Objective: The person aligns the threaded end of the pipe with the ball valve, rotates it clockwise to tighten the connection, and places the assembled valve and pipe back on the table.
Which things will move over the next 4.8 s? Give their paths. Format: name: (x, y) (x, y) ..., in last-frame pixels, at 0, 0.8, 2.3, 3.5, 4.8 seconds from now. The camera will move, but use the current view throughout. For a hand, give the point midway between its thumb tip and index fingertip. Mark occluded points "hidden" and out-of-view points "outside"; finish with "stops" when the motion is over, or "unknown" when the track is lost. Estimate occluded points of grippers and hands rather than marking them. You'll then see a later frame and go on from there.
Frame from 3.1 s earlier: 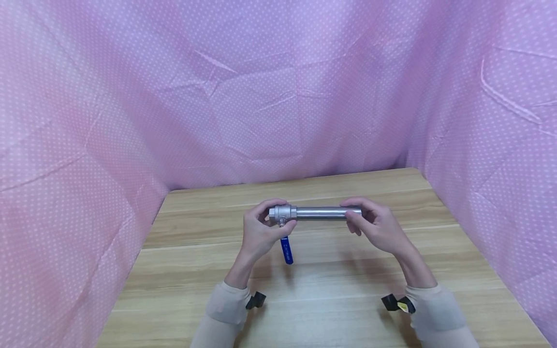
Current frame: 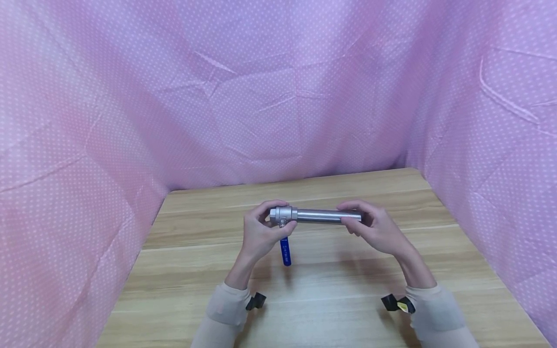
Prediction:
steel ball valve with blue handle: (284, 217) (284, 217) (286, 219) (283, 221) (288, 233)
threaded steel pipe: (329, 217) (329, 217) (329, 219) (326, 219) (322, 230)
left hand: (289, 216) (289, 216) (291, 217) (289, 220) (293, 235)
right hand: (341, 217) (340, 219) (339, 220) (337, 222) (334, 234)

